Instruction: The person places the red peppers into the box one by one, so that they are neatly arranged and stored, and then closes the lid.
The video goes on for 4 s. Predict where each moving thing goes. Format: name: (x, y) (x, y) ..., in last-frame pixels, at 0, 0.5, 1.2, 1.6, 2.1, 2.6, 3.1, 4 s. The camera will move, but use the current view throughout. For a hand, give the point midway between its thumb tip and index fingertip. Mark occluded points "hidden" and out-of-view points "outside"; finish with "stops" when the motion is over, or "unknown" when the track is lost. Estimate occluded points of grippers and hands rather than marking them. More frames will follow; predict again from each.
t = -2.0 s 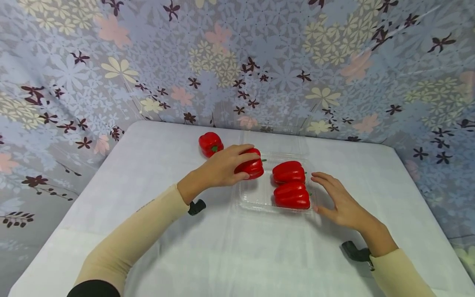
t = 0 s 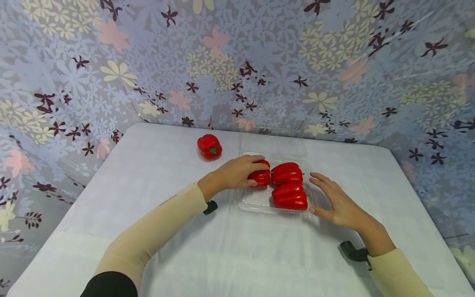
left hand: (268, 176) (268, 177) (268, 173) (253, 157) (222, 142) (215, 146) stops

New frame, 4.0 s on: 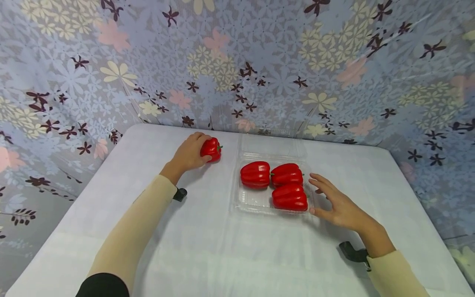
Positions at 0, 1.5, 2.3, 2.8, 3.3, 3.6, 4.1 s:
red bell pepper: (210, 149) (209, 150) (207, 151) (208, 154) (213, 155) (222, 162) (244, 169)
left hand: (218, 149) (219, 151) (217, 151) (217, 153) (222, 155) (231, 162) (254, 170)

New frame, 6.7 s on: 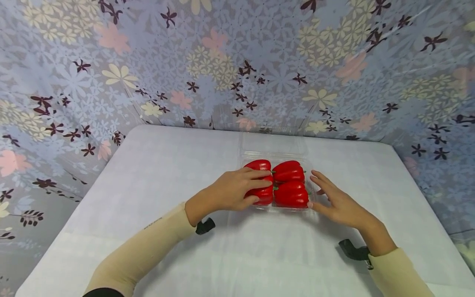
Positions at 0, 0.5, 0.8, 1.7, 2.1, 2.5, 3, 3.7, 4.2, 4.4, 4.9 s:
left hand: (271, 191) (270, 195) (270, 197) (265, 188) (249, 162) (243, 148) (244, 140) (248, 143) (247, 142) (245, 142) (248, 137)

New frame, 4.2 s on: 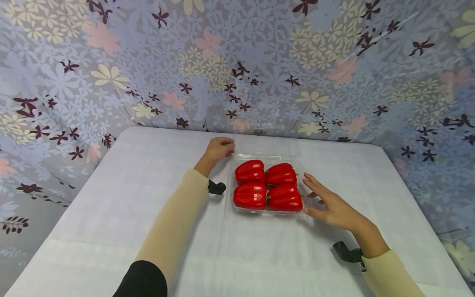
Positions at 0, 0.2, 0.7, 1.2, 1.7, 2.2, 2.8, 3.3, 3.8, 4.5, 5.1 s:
clear plastic box with hinged lid: (268, 180) (267, 180) (267, 177) (267, 175) (268, 169) (268, 169) (263, 173) (265, 170) (271, 161) stops
left hand: (241, 144) (239, 144) (241, 139) (241, 133) (241, 129) (241, 131) (239, 132) (239, 130) (243, 125) (243, 112) (241, 117)

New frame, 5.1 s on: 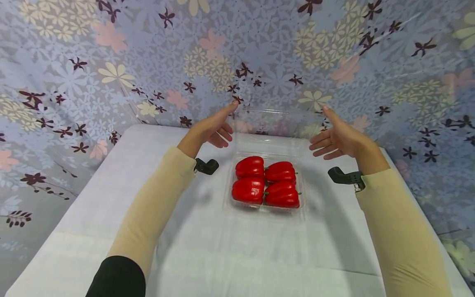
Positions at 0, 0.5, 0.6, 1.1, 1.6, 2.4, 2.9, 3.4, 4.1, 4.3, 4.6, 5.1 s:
clear plastic box with hinged lid: (269, 167) (266, 164) (265, 163) (265, 162) (265, 161) (266, 164) (267, 170) (268, 173) stops
left hand: (241, 119) (241, 117) (240, 116) (239, 117) (239, 120) (237, 132) (237, 152) (237, 163) (236, 178) stops
right hand: (319, 126) (319, 124) (318, 123) (314, 121) (314, 123) (314, 134) (315, 157) (314, 169) (308, 183) (308, 185) stops

